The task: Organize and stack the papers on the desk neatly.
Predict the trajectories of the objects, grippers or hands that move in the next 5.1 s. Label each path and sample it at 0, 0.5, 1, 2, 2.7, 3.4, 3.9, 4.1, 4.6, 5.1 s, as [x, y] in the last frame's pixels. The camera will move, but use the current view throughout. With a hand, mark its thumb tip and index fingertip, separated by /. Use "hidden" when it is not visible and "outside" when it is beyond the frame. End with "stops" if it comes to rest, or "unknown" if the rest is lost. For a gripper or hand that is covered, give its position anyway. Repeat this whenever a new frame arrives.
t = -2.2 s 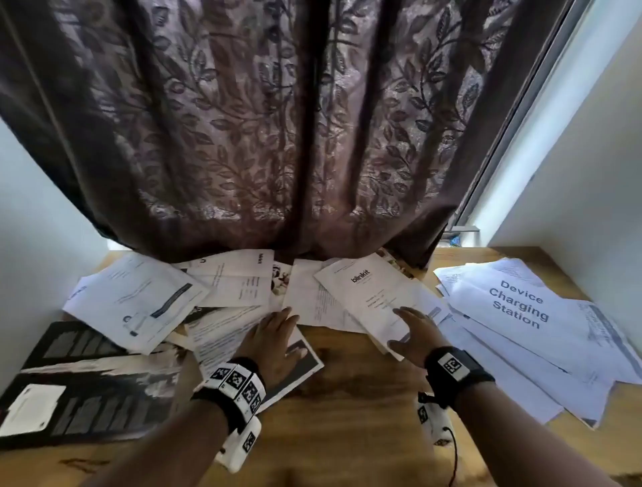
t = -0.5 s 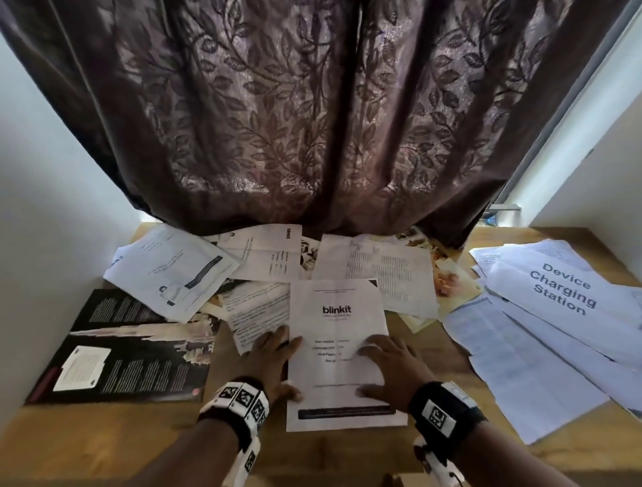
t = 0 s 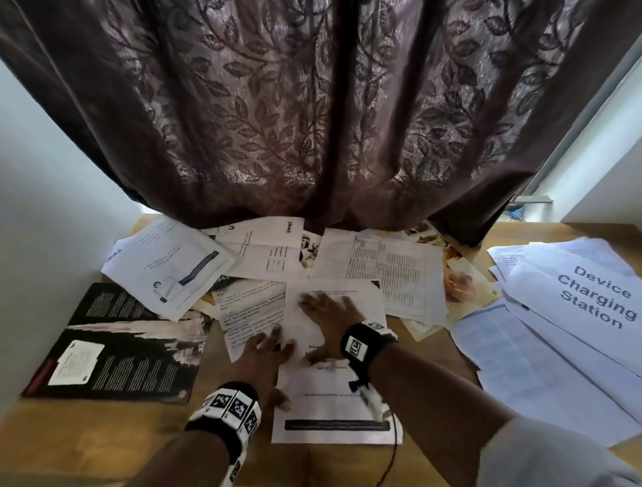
blinkit sheet with bag illustration: [169, 266] [169, 266] [169, 266] [169, 266] [170, 262] [209, 270] [278, 293] [295, 310] [343, 360] [337, 350]
left hand: [287, 402]/[291, 336] [291, 390]/[293, 332] [314, 384]/[295, 324] [315, 419]/[287, 329] [183, 309]/[180, 286] [195, 328]/[214, 294] [213, 327]/[204, 306] [255, 321]/[233, 298] [303, 363]/[295, 319] [297, 369]/[285, 312]
right hand: [302, 363]/[303, 298] [306, 417]/[300, 329] [375, 392]/[376, 312] [374, 393]/[375, 311] [318, 375]/[319, 324] [275, 269]/[269, 289] [317, 311]/[318, 294] [333, 335]/[333, 317] [376, 350]/[376, 358] [371, 336]/[373, 340]

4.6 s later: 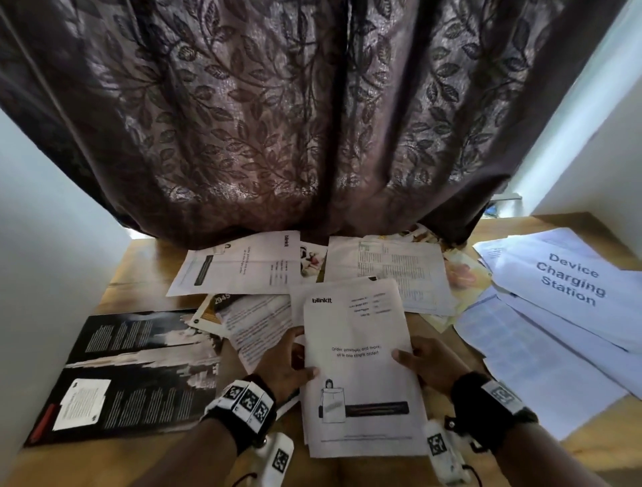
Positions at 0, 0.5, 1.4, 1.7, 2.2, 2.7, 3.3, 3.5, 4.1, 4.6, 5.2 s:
blinkit sheet with bag illustration: [361, 363] [352, 355] stops
left hand: [323, 371]/[308, 330] [317, 378]/[296, 324] [306, 385]/[300, 331] [304, 384]/[302, 333] [303, 385]/[300, 331] [306, 385]/[301, 330] [363, 431]/[353, 338] [334, 439]/[326, 336] [334, 440]/[325, 337] stops
right hand: [391, 351]/[392, 358] [382, 338]/[383, 341] [371, 316]/[375, 294] [291, 362]/[291, 310] [337, 338]/[354, 277] [376, 401]/[365, 322] [378, 403]/[367, 322] [378, 403]/[367, 322] [354, 433]/[356, 346] [383, 424]/[385, 341] [421, 304]/[447, 282]

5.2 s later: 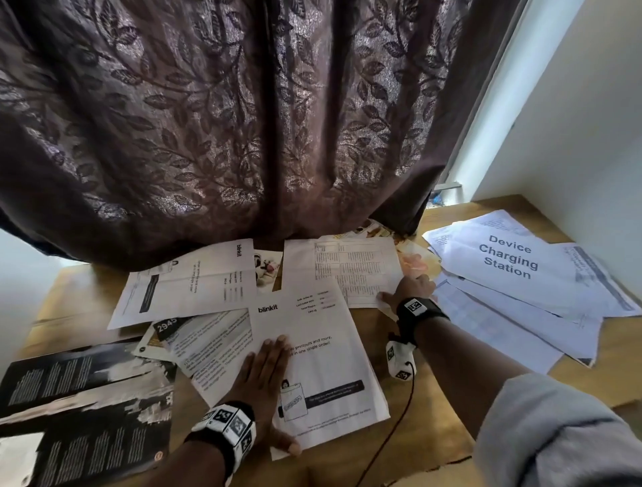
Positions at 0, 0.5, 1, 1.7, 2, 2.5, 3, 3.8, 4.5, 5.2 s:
white sheet with printed table: [344, 269] [349, 265] [346, 267] [419, 231] [390, 294] [330, 362] [304, 388] [312, 359] [305, 361] [305, 361]
left hand: [305, 455]/[285, 344] [309, 453]/[286, 343] [307, 443]/[285, 350] [289, 446]/[272, 368] [301, 439]/[286, 343] [292, 357]/[241, 305] [271, 371]/[252, 349] [278, 369]/[250, 330] [271, 370]/[266, 324] [275, 372]/[263, 324]
right hand: [379, 298]/[402, 273] [416, 269]/[416, 269] [378, 294]/[397, 276] [485, 256]/[491, 255] [464, 250]/[467, 259] [336, 274]/[333, 278] [338, 343]/[342, 346] [342, 317]/[347, 307] [260, 374]/[249, 318] [276, 409]/[265, 330]

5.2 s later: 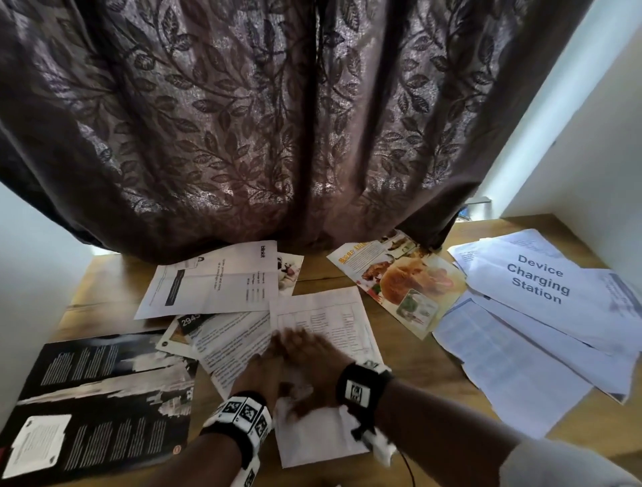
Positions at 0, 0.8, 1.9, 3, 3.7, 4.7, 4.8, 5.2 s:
2945 flyer with dark bands: [231, 346] [231, 346] [231, 346] [201, 358] [307, 315] [332, 367] stops
left hand: [292, 377]/[283, 328] [378, 421]/[353, 339] [214, 366]/[197, 361] [156, 330]/[158, 327] [247, 304]/[255, 303] [283, 364]/[274, 346] [281, 366]/[274, 343] [297, 372]/[279, 321]
right hand: [292, 415]/[285, 335] [375, 426]/[360, 338] [357, 417]/[340, 339] [351, 408]/[325, 356] [350, 303]/[341, 310] [376, 356]/[378, 354] [377, 358]/[380, 353] [365, 359]/[375, 328]

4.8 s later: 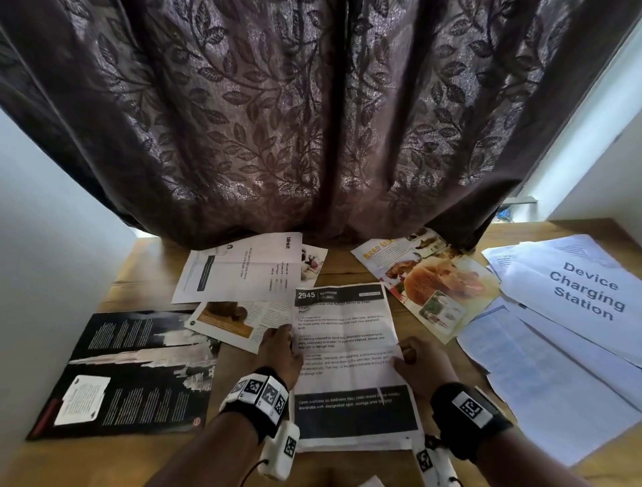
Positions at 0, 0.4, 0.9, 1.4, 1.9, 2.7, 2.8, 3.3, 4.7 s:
Device Charging Station sign: [589, 291] [589, 291] [589, 291] [589, 291] [589, 291] [589, 291] [589, 291] [589, 291] [606, 293]
left hand: [298, 356]/[293, 332] [312, 363]/[298, 311] [320, 392]/[313, 316] [321, 397]/[311, 315] [342, 407]/[332, 316] [347, 392]/[321, 301] [346, 389]/[324, 300] [344, 393]/[319, 298] [492, 332]/[467, 308]
right hand: [395, 358]/[398, 353] [382, 357]/[395, 327] [324, 380]/[335, 307] [335, 404]/[346, 323] [369, 426]/[371, 337] [370, 426]/[372, 338] [369, 425]/[371, 337] [368, 424]/[371, 337] [610, 353]/[629, 316]

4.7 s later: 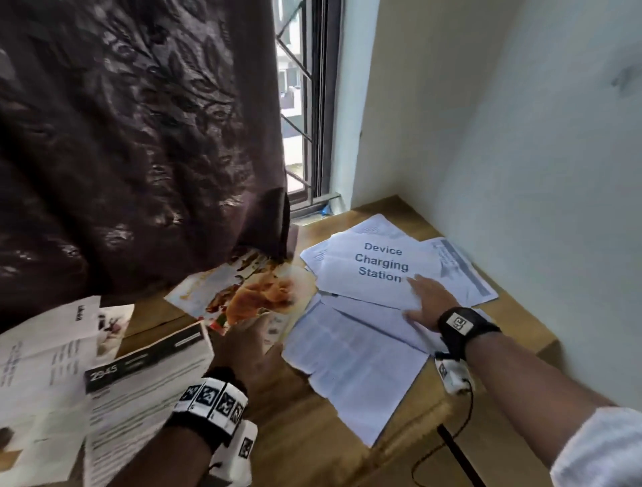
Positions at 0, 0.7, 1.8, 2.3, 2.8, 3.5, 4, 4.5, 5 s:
Device Charging Station sign: [381, 264] [370, 258] [153, 428] [152, 437] [158, 436] [164, 436] stops
left hand: [285, 341]/[273, 321] [327, 299]/[309, 297] [105, 460]/[83, 429] [107, 479]/[79, 421] outside/[105, 418] outside/[102, 415] outside/[104, 415] outside/[181, 414] outside/[108, 442]
right hand: [402, 312]/[409, 275] [383, 288]/[381, 286] [200, 400]/[204, 397] [208, 406]/[210, 393] [212, 400]/[218, 384] [130, 439]/[150, 360] [174, 475]/[190, 378] outside/[197, 391] outside/[196, 391]

